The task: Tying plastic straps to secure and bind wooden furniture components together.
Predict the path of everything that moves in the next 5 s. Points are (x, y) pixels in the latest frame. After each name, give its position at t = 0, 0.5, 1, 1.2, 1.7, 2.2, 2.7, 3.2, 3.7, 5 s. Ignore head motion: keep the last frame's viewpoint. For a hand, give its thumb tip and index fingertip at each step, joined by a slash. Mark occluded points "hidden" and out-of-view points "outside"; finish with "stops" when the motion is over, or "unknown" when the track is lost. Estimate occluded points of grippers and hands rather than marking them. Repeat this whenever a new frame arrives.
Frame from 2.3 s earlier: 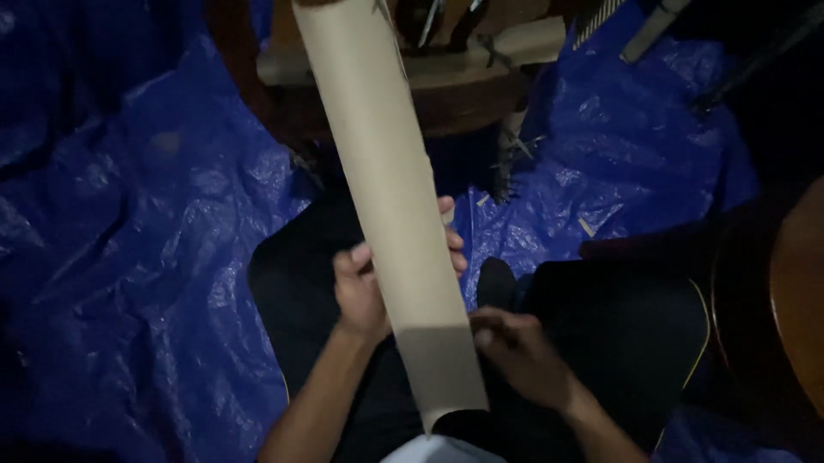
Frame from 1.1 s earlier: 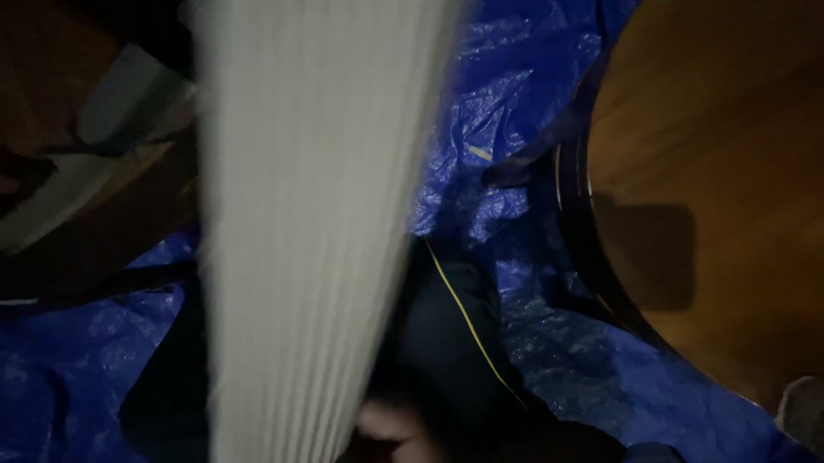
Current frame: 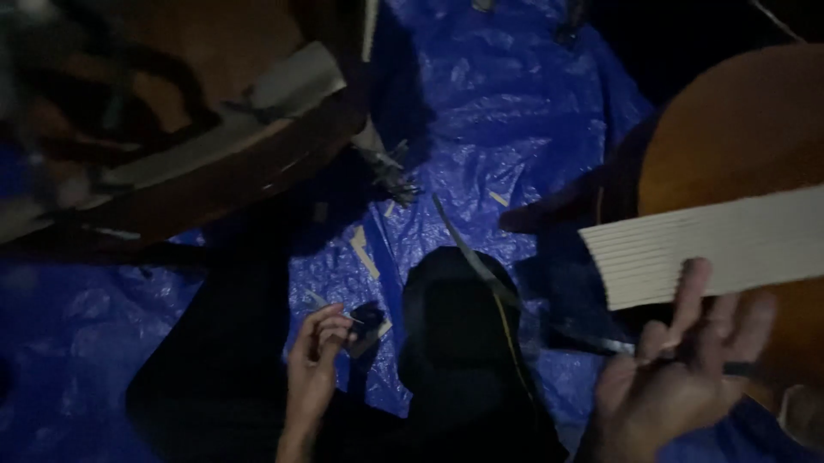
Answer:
black plastic strap: (631, 349) (600, 362) (294, 189) (260, 244) (274, 207) (307, 207) (335, 213) (345, 178) (388, 216) (344, 169)
left hand: (337, 322)/(338, 304) (350, 327)/(347, 302) (346, 280)/(340, 267) (293, 243)/(295, 237) (288, 227)/(287, 216) (251, 174)/(251, 146) (274, 130)/(278, 125) (267, 117)/(279, 117) (266, 113)/(252, 83) (313, 93)/(299, 63)
right hand: (725, 321)/(763, 293) (711, 306)/(695, 273) (245, 178)/(223, 164) (205, 188)/(197, 161) (247, 170)/(250, 180) (277, 157)/(278, 162) (297, 163)/(305, 168) (326, 151)/(319, 155) (367, 155)/(358, 167) (313, 74)/(313, 100)

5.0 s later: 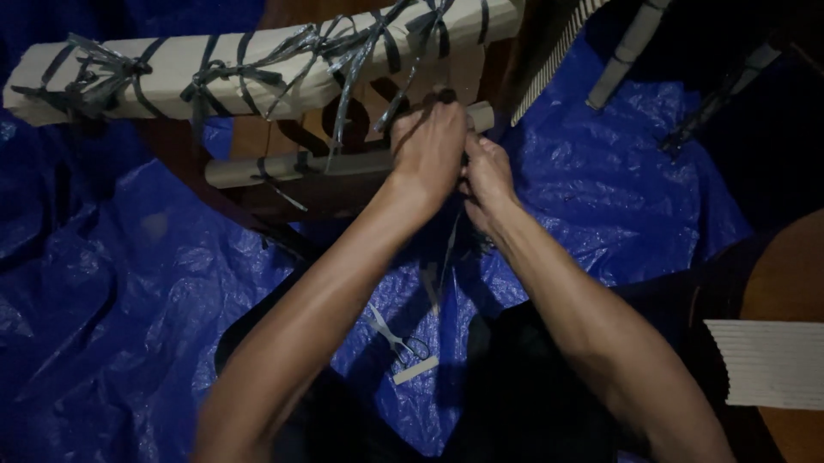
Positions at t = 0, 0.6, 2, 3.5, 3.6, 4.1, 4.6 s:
black plastic strap: (460, 206) (470, 217) (461, 128) (455, 132) (457, 131) (468, 115) (463, 102)
left hand: (457, 141)/(455, 117) (457, 110)/(457, 91) (451, 166)/(447, 150) (444, 115)/(438, 103) (443, 93)/(436, 89) (464, 132)/(469, 97) (457, 114)/(461, 86)
right hand: (464, 128)/(456, 147) (464, 140)/(457, 152) (469, 83)/(469, 79) (463, 142)/(457, 139) (463, 146)/(460, 148) (473, 115)/(477, 125) (472, 110)/(469, 101)

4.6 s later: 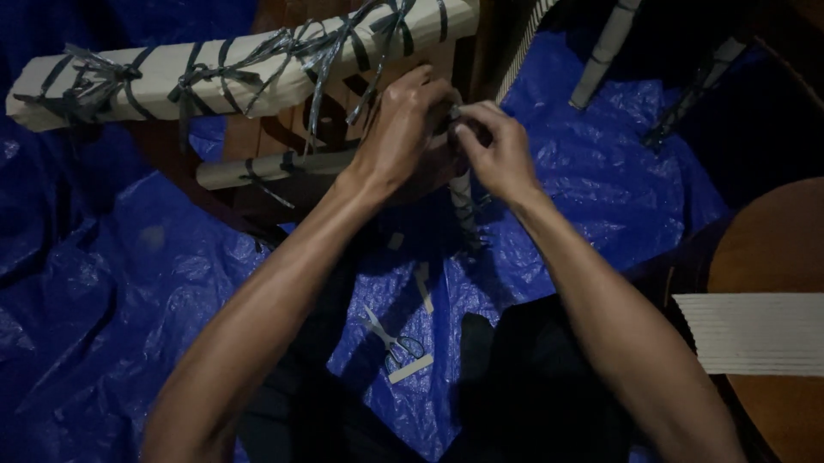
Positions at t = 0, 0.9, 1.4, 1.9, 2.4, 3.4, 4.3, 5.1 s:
black plastic strap: (453, 114) (448, 115) (453, 115) (466, 119) (452, 124) (456, 124) (470, 128) (451, 132)
left hand: (448, 126)/(450, 100) (443, 122)/(444, 106) (452, 114)/(454, 97) (466, 94)/(468, 78) (454, 149)/(451, 115) (442, 104)/(431, 103) (471, 103)/(444, 112) (438, 110)/(427, 117)
right hand: (462, 121)/(459, 113) (458, 109)/(455, 119) (454, 120)/(449, 114) (455, 128)/(444, 118) (456, 123)/(453, 118) (463, 124)/(468, 122) (470, 133)/(475, 123) (475, 112)/(475, 114)

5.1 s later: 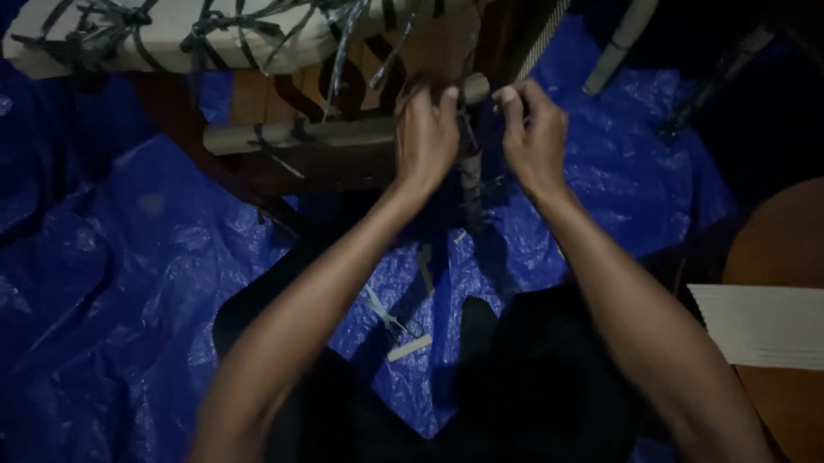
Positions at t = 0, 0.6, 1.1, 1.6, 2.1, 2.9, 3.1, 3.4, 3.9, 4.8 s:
black plastic strap: (466, 109) (462, 108) (467, 112) (468, 108) (466, 93) (467, 92) (467, 89) (462, 91) (472, 94) (467, 99)
left hand: (453, 85)/(440, 92) (465, 133)/(465, 129) (462, 138)/(464, 139) (458, 139)/(458, 139) (458, 124)/(450, 125) (449, 102)/(451, 94) (455, 105)/(442, 78) (466, 115)/(438, 77) (464, 108)/(442, 72) (459, 99)/(440, 103)
right hand: (494, 89)/(493, 91) (467, 91)/(468, 81) (487, 90)/(491, 78) (483, 90)/(493, 87) (476, 88)/(476, 88) (475, 95)/(481, 99) (474, 88)/(478, 98) (474, 90)/(486, 99) (483, 88)/(476, 95) (478, 109)/(478, 93)

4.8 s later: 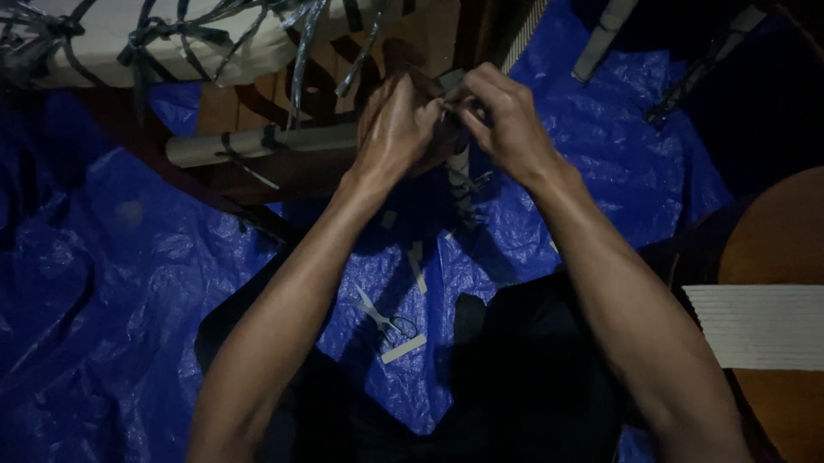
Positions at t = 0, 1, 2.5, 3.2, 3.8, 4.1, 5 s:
left hand: (436, 102)/(418, 106) (438, 101)/(429, 93) (442, 105)/(429, 87) (443, 103)/(429, 91) (439, 98)/(424, 95) (440, 100)/(428, 77) (429, 90)/(418, 100)
right hand: (455, 111)/(453, 95) (462, 103)/(465, 93) (453, 110)/(462, 113) (454, 106)/(456, 91) (451, 104)/(461, 94) (450, 97)/(458, 85) (457, 92)/(462, 87)

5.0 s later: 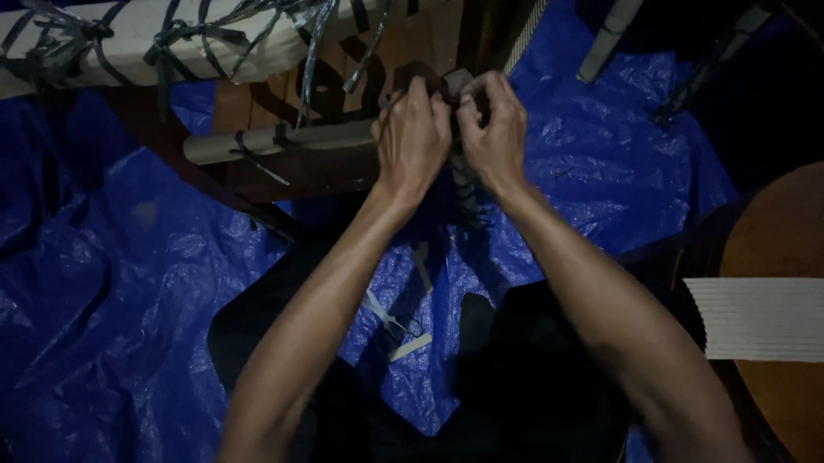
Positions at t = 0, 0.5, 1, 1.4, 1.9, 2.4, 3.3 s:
left hand: (436, 96)/(425, 105) (432, 92)/(424, 108) (422, 91)/(418, 111) (432, 110)/(405, 75) (417, 134)/(398, 104) (402, 190)/(390, 167) (404, 329)/(384, 337)
right hand: (464, 98)/(469, 93) (453, 104)/(461, 95) (452, 109)/(455, 99) (481, 109)/(489, 98) (463, 103)/(466, 94) (486, 97)/(486, 90) (559, 110)/(556, 105)

